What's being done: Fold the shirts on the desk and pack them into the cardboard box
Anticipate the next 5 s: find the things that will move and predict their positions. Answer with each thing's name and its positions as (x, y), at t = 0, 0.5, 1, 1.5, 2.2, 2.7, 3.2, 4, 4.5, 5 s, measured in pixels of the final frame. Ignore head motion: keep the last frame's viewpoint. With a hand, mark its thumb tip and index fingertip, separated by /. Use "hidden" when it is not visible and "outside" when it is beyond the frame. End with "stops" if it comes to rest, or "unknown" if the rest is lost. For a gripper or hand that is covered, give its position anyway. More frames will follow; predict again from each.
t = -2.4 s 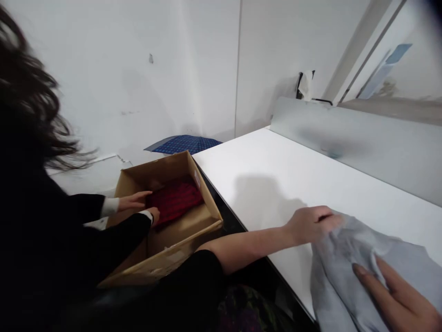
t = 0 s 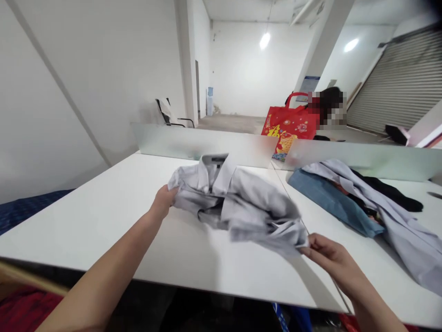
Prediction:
light gray button-up shirt: (236, 205) (226, 233) (232, 230) (236, 230) (237, 230) (238, 236) (235, 244) (230, 231) (235, 225) (234, 231)
right hand: (305, 243)/(308, 244) (258, 263)/(249, 246) (318, 211)/(310, 206) unknown

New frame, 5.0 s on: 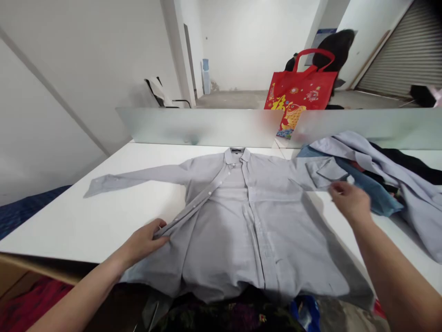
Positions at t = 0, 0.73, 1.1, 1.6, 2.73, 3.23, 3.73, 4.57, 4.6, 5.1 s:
light gray button-up shirt: (236, 217) (244, 224) (242, 222) (239, 206) (239, 209) (238, 209) (236, 207) stops
left hand: (166, 234)/(166, 229) (185, 229)/(182, 224) (170, 234)/(174, 221) (189, 165)/(191, 161) (212, 167)/(214, 169) (232, 165)/(232, 164) (230, 163)/(229, 163) (227, 165)/(227, 162) (226, 164)/(227, 161) (233, 164)/(233, 161)

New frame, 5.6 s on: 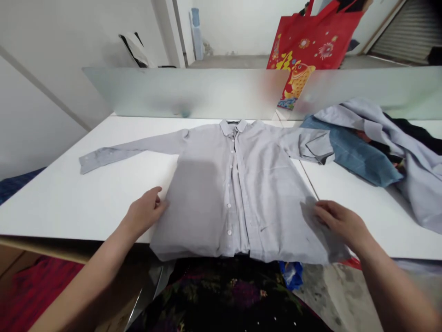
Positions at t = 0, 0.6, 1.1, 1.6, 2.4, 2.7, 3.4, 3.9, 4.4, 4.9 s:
light gray button-up shirt: (236, 186) (236, 198) (236, 192) (241, 203) (241, 194) (239, 190) stops
left hand: (167, 200)/(163, 190) (171, 235)/(173, 230) (224, 243)/(225, 240) (233, 237)/(228, 243) (180, 176)/(177, 184) (193, 159)/(189, 165) (223, 169)/(220, 168) (235, 167)/(235, 169) (235, 174)/(233, 162) (238, 229)/(241, 225)

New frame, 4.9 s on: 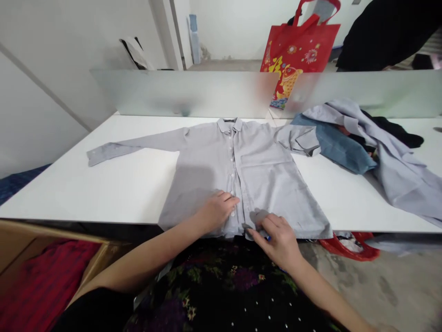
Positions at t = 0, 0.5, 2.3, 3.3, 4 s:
light gray button-up shirt: (236, 173) (238, 179) (233, 177) (235, 180) (234, 185)
left hand: (235, 209)/(237, 207) (234, 208)/(236, 206) (245, 232)/(257, 215) (180, 199)/(179, 192) (170, 231)/(174, 225)
right hand: (252, 229)/(258, 230) (256, 225)/(256, 231) (227, 137)/(229, 138) (229, 205)/(233, 199) (239, 212)/(234, 196)

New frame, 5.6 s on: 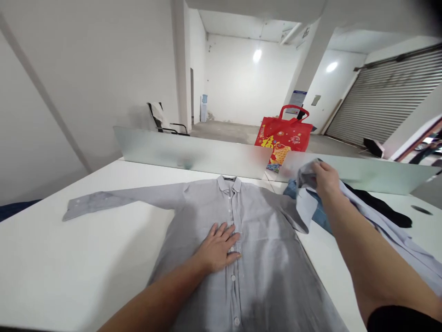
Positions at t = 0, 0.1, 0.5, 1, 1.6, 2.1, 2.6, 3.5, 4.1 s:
light gray button-up shirt: (235, 244) (236, 243) (235, 244) (233, 245) (232, 239) (232, 233) (232, 237) (231, 245) (232, 238)
right hand: (313, 161)/(307, 166) (270, 156)/(270, 161) (254, 179)/(253, 181) (263, 216)/(259, 216) (267, 214)/(266, 214) unknown

